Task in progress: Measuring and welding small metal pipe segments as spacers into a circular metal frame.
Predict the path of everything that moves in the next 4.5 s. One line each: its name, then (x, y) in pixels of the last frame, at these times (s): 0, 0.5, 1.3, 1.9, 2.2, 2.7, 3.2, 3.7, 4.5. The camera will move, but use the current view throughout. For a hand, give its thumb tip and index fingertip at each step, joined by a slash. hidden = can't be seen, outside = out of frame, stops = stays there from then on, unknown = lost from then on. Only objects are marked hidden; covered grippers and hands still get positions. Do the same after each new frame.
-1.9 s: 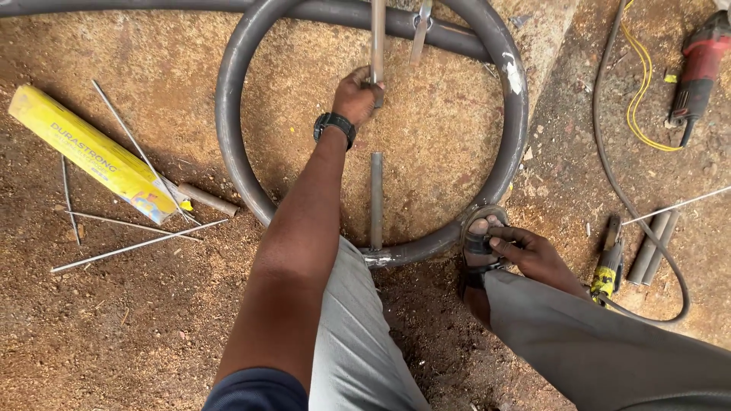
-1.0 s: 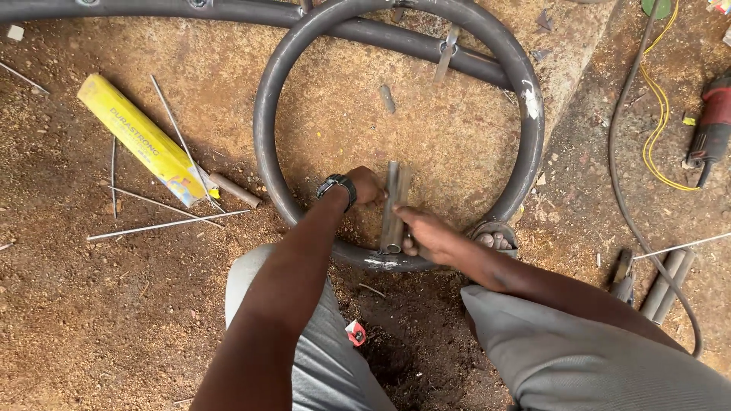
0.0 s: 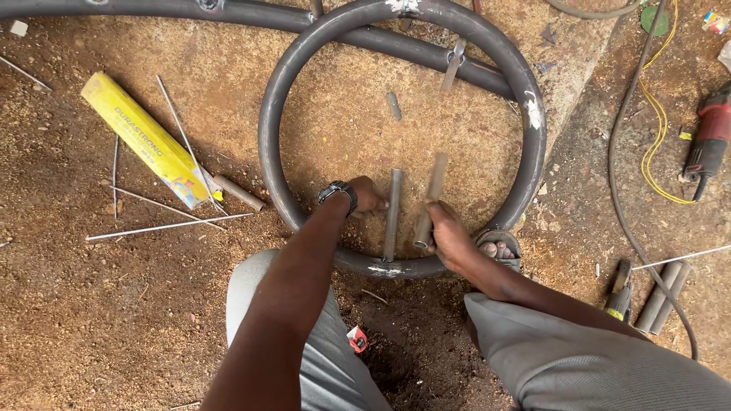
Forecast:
short metal pipe segment: (432, 201) (438, 198) (424, 203) (415, 203) (439, 182) (402, 78) (412, 75) (406, 69) (405, 67)
left hand: (390, 204)/(387, 207) (278, 157)/(260, 163) (292, 161)/(260, 161) (293, 162)/(254, 159) (352, 142)/(314, 109) (412, 133)/(413, 124) (418, 119)/(418, 115) (410, 116)/(408, 109) (411, 114)/(410, 107)
right hand: (430, 202)/(422, 210) (437, 202)/(427, 210) (422, 209)/(415, 217) (413, 208)/(408, 212) (434, 194)/(431, 199) (446, 183)/(452, 157) (531, 288)/(534, 260) (519, 288)/(525, 268) (512, 287)/(515, 267)

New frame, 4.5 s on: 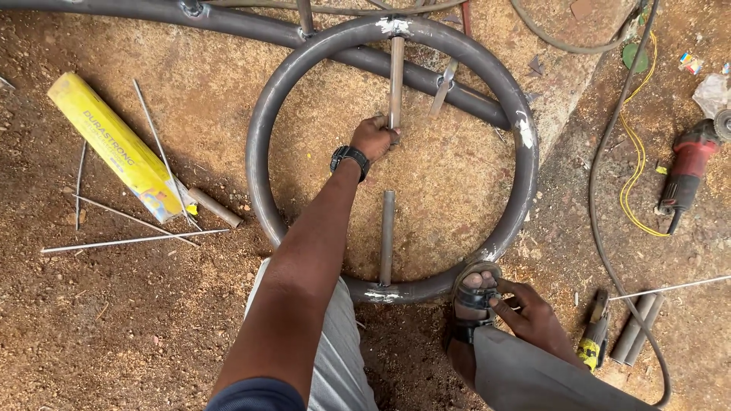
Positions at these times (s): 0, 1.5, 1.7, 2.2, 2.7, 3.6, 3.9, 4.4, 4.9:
welding electrode holder with rod: (595, 331) (595, 331) (595, 331) (595, 331) (595, 331) (595, 327) (594, 325) (654, 289) (568, 219)
right hand: (494, 304)/(497, 285) (493, 304)/(496, 287) (492, 304)/(495, 286) (492, 305)/(495, 287) (490, 302)/(494, 284) (568, 354)/(607, 355) (567, 352)/(602, 350) (617, 310)/(646, 312) (567, 232)/(568, 212)

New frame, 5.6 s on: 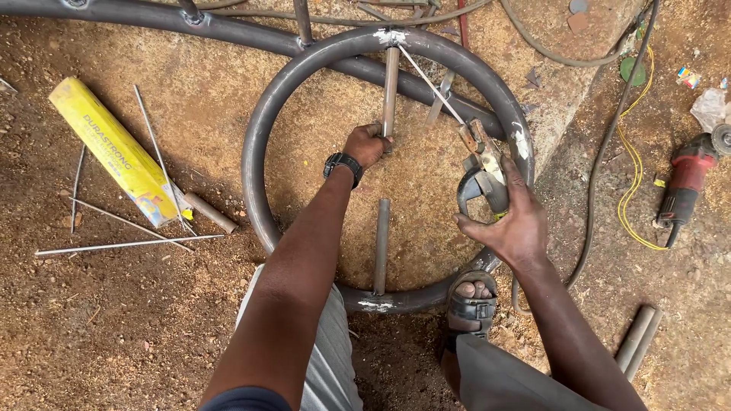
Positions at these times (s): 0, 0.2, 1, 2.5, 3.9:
welding electrode holder with rod: (487, 171) (486, 173) (487, 175) (549, 275) (538, 303)
left hand: (391, 141)/(390, 134) (391, 140)/(391, 136) (391, 141)/(391, 137) (388, 141)/(387, 132) (282, 128)/(223, 117)
right hand: (453, 219)/(507, 156) (454, 223)/(507, 158) (455, 222)/(506, 161) (532, 294)/(562, 280) (498, 246)/(511, 232)

